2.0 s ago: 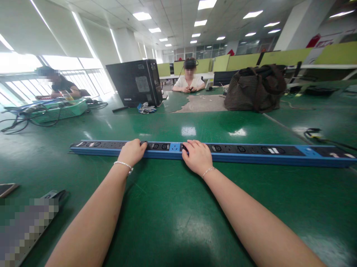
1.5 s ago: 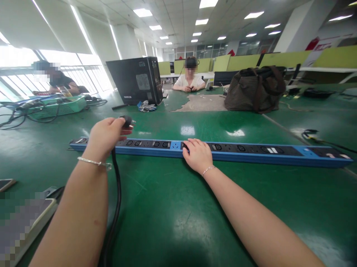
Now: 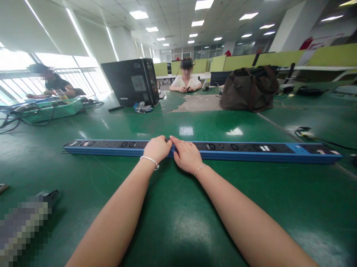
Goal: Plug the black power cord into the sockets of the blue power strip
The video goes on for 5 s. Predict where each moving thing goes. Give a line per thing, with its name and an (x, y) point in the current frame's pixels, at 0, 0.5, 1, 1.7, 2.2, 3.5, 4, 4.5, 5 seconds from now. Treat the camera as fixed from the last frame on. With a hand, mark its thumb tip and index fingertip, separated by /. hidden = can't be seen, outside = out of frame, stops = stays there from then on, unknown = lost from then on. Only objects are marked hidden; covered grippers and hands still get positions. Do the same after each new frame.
left hand: (171, 140)/(167, 146) (170, 142)/(165, 151) (169, 142)/(172, 152) (169, 143)/(171, 154) (172, 151)/(174, 158) (162, 154)/(163, 144) stops
right hand: (175, 153)/(170, 137) (175, 153)/(169, 138) (175, 152)/(171, 137) (177, 153)/(170, 140) (168, 144)/(170, 141) (174, 148)/(166, 138) (168, 148)/(164, 142) stops

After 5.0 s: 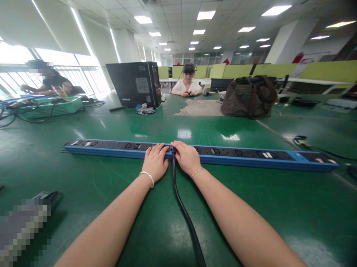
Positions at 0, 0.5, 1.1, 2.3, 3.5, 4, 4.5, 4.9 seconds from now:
black power cord plug: (173, 149) (193, 136) (210, 147) (207, 151) (208, 152) (207, 151) (228, 139) (256, 145)
right hand: (176, 151)/(170, 144) (193, 139)/(191, 131) (209, 150)/(207, 143) (207, 154)/(203, 146) (206, 153)/(203, 146) (206, 152)/(203, 145) (228, 141)/(225, 133) (257, 145)/(252, 140)

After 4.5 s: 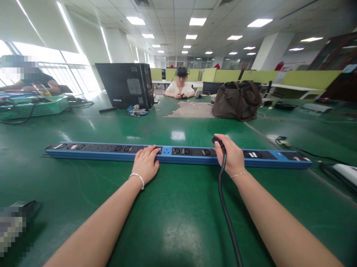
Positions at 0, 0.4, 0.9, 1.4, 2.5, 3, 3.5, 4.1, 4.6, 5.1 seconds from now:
black power cord plug: (217, 141) (243, 146) (241, 150) (238, 153) (239, 154) (239, 154) (238, 154) (240, 153) (240, 153) (286, 145)
right hand: (217, 143)/(214, 134) (243, 146)/(239, 141) (242, 151)/(240, 145) (239, 155)/(236, 147) (239, 155)/(235, 147) (239, 154)/(235, 148) (239, 154)/(235, 147) (239, 154)/(239, 146) (239, 153)/(238, 150) (291, 149)/(292, 144)

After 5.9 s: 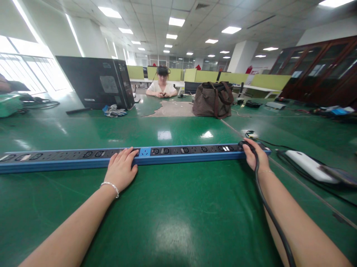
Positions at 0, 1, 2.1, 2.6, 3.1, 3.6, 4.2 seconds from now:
black power cord plug: (244, 144) (241, 146) (240, 146) (241, 146) (262, 138) (251, 143) (248, 145)
right hand: (244, 145)/(244, 140) (241, 149)/(240, 143) (240, 149)/(240, 143) (241, 148)/(240, 143) (266, 141)/(266, 135) (252, 146)/(253, 139) (250, 147)/(249, 142)

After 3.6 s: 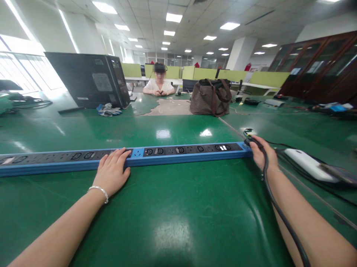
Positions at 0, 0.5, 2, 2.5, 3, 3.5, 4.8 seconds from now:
black power cord plug: (249, 141) (246, 144) (246, 144) (246, 144) (258, 139) (248, 139) (239, 145)
right hand: (251, 144)/(252, 138) (248, 145)/(248, 140) (247, 147)/(247, 141) (248, 146)/(247, 141) (262, 141)/(262, 137) (252, 141)/(251, 137) (239, 147)/(238, 141)

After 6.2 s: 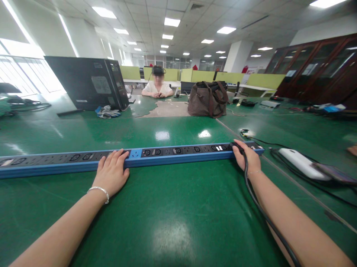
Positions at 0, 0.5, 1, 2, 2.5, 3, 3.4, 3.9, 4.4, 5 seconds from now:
black power cord plug: (234, 145) (235, 144) (243, 139) (208, 144) (206, 147) (207, 147) (206, 147) (208, 147) (220, 139) (205, 145)
right hand: (234, 147)/(233, 141) (235, 147)/(234, 141) (246, 140)/(245, 135) (210, 146)/(209, 140) (207, 149)/(205, 142) (208, 150)/(205, 143) (207, 150)/(205, 143) (207, 149)/(208, 142) (220, 143)/(219, 138) (208, 146)/(207, 141)

